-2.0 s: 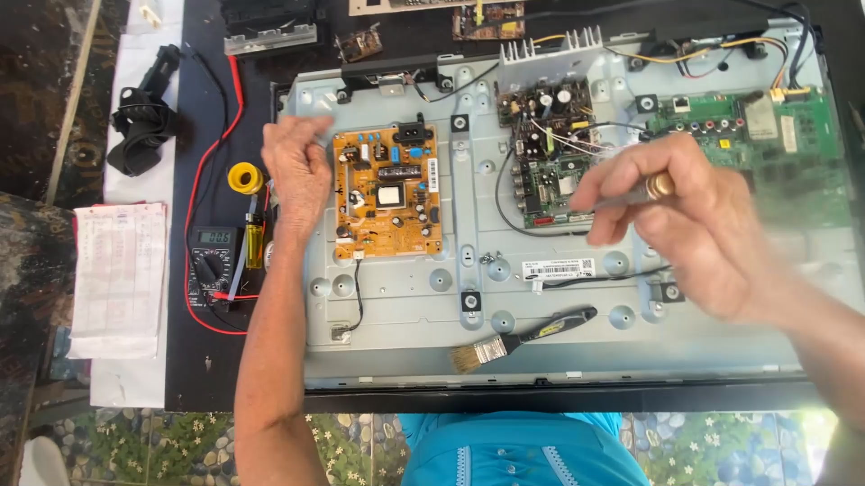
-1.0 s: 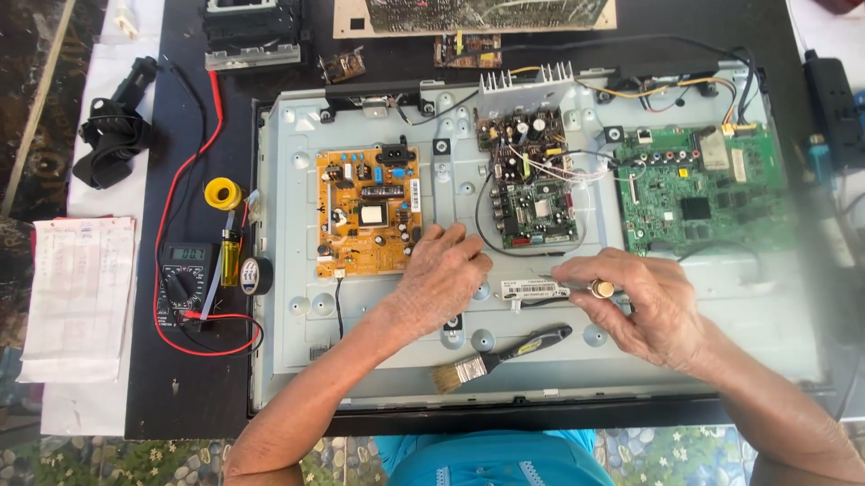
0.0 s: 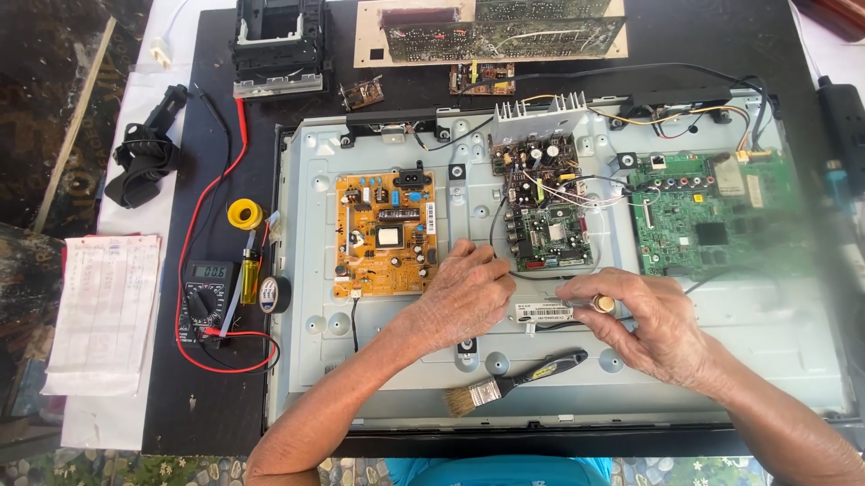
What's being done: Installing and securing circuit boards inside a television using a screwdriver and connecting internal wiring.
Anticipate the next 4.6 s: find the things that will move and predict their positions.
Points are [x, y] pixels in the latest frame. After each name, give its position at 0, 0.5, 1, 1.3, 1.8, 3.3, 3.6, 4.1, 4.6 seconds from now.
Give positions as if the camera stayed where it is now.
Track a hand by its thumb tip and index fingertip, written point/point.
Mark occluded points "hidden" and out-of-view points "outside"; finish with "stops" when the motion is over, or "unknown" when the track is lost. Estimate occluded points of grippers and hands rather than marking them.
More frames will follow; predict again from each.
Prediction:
clear screwdriver with brass cap: [581, 302] [592, 308] [529, 276] [551, 272] [559, 286] [530, 231] [494, 175] [438, 151] [435, 147]
left hand: [503, 296]/[494, 295] [500, 289]/[498, 287] [505, 261]/[501, 263] [511, 256]/[510, 262] [510, 258]/[508, 252] [479, 223]/[488, 225] [428, 178]/[438, 177] [412, 177]/[416, 165] [408, 183]/[416, 173]
right hand: [573, 311]/[569, 284] [585, 319]/[583, 290] [510, 281]/[512, 258] [508, 266]/[504, 252] [514, 263]/[498, 256] [495, 229]/[490, 229] [477, 180]/[472, 178] [434, 166]/[441, 162] [435, 170]/[434, 172]

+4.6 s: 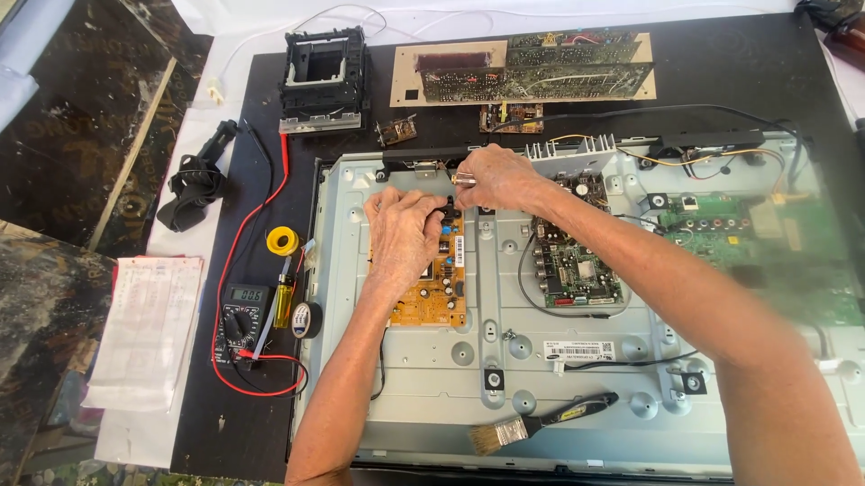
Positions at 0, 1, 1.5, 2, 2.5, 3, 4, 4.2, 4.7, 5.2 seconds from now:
clear screwdriver with brass cap: [464, 181] [404, 195] [401, 191] [401, 185] [402, 182] [404, 171] [437, 198] [431, 201] stops
left hand: [437, 215]/[445, 206] [381, 210]/[404, 197] [379, 207]/[404, 195] [386, 207]/[399, 201] [399, 216]/[410, 213] [408, 217]/[418, 214] stops
right hand: [463, 203]/[462, 205] [422, 208]/[422, 206] [419, 209]/[420, 200] [422, 214]/[417, 190] [423, 215]/[415, 189] [410, 183]/[423, 181] [416, 214]/[416, 199] [412, 216]/[414, 202] [416, 216]/[418, 203] [413, 217]/[418, 210]

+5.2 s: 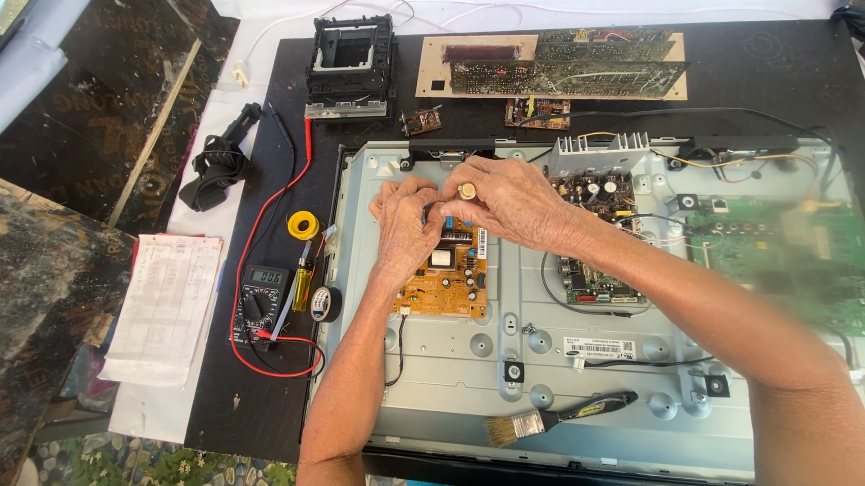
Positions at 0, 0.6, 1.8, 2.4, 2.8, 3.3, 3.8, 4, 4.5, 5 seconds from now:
clear screwdriver with brass cap: [464, 193] [465, 182] [459, 160] [453, 166] [455, 164] [448, 167] hidden hidden hidden hidden
left hand: [437, 209]/[447, 202] [437, 209]/[444, 206] [439, 209]/[447, 206] [450, 198]/[449, 208] [464, 192]/[451, 199] [453, 186]/[454, 188] [460, 191]/[453, 191] [453, 187]/[454, 185] [449, 188]/[452, 185] [463, 187]/[462, 178]
right hand: [444, 206]/[449, 199] [447, 195]/[452, 191] [441, 171]/[461, 175] [439, 179]/[436, 161] [439, 173]/[453, 160] [434, 179]/[457, 164] [439, 175]/[455, 162] [437, 180]/[434, 177] [442, 185]/[438, 186] [449, 176]/[450, 173]

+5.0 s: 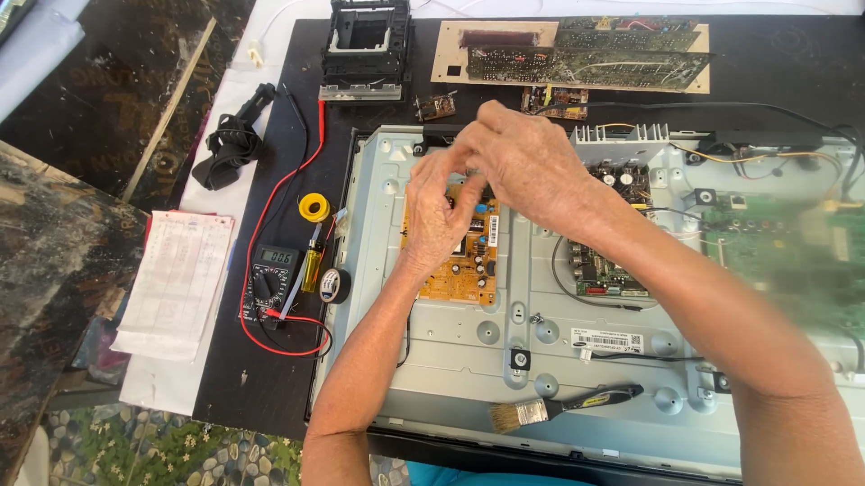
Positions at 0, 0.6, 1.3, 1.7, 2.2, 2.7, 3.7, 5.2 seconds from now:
clear screwdriver with brass cap: hidden hidden [465, 147] [465, 150] [485, 147] [550, 206] [593, 310] [622, 271]
left hand: [479, 171]/[479, 162] [479, 168]/[468, 167] [466, 169]/[466, 154] [467, 169]/[468, 158] [443, 168]/[465, 156] [465, 189]/[468, 186] [464, 187]/[465, 184] [537, 324]/[548, 291]
right hand: [465, 159]/[467, 156] [462, 158]/[458, 151] [463, 149]/[456, 148] [453, 152]/[455, 150] [476, 144]/[476, 133] [550, 209]/[547, 184] [601, 312]/[592, 289] [668, 255]/[651, 239]

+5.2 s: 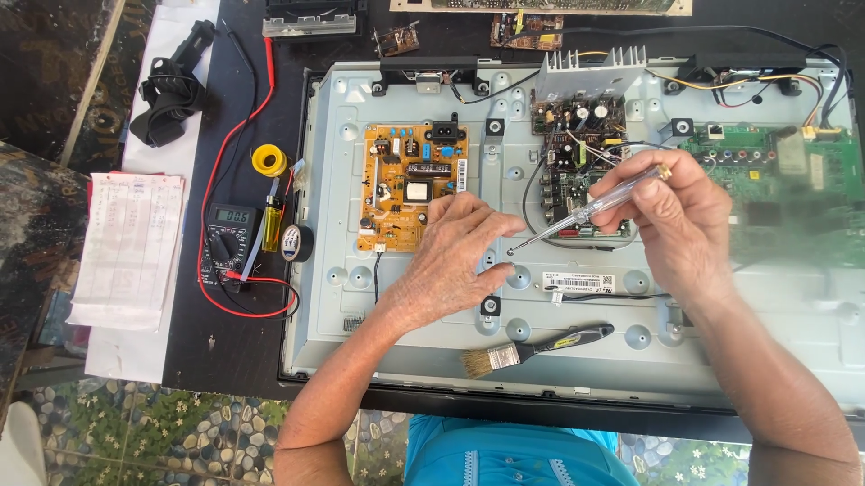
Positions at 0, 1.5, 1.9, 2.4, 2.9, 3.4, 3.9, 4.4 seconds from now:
clear screwdriver with brass cap: [592, 208] [584, 208] [600, 200] [593, 197] [491, 168] [459, 135] [467, 105] [462, 117]
small metal screw: [511, 251] [505, 247] [512, 239] [490, 206] hidden hidden hidden hidden
left hand: [507, 270]/[517, 235] [518, 257]/[509, 240] [505, 243]/[510, 241] [486, 211]/[484, 186] [471, 175]/[446, 132] [432, 143]/[423, 105] [420, 143]/[420, 112] [414, 143]/[418, 122]
right hand: [639, 186]/[623, 171] [628, 184]/[610, 175] [645, 185]/[632, 170] [579, 201]/[573, 183] [469, 177]/[452, 167] [447, 131]/[447, 136] [464, 111]/[460, 109] [470, 135]/[456, 117]

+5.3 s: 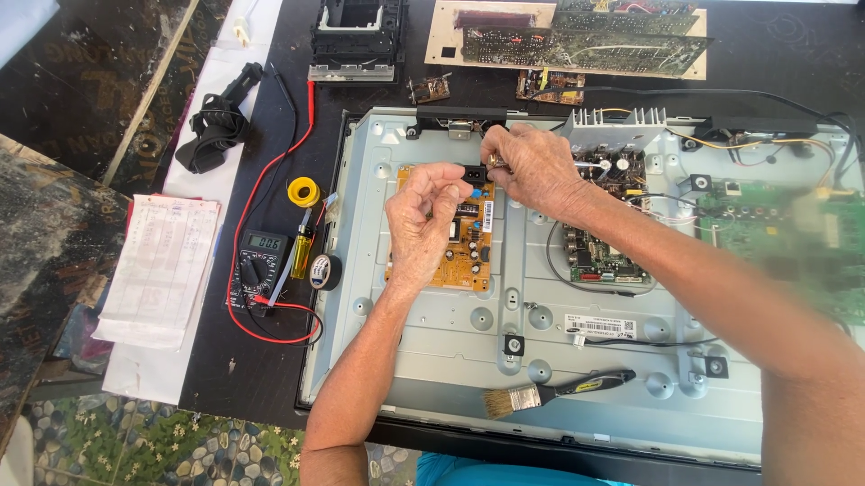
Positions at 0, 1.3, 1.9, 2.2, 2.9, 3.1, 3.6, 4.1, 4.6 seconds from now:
clear screwdriver with brass cap: [495, 159] [491, 148] [551, 139] [529, 153] [521, 153] [519, 152] [517, 130] [492, 136] [502, 115]
right hand: [494, 173]/[493, 159] [497, 167]/[485, 151] [537, 145]/[537, 135] [516, 158]/[515, 145] [505, 160]/[504, 150] [503, 160]/[504, 150] [495, 139]/[504, 113] [503, 144]/[483, 124] [498, 120]/[492, 103]

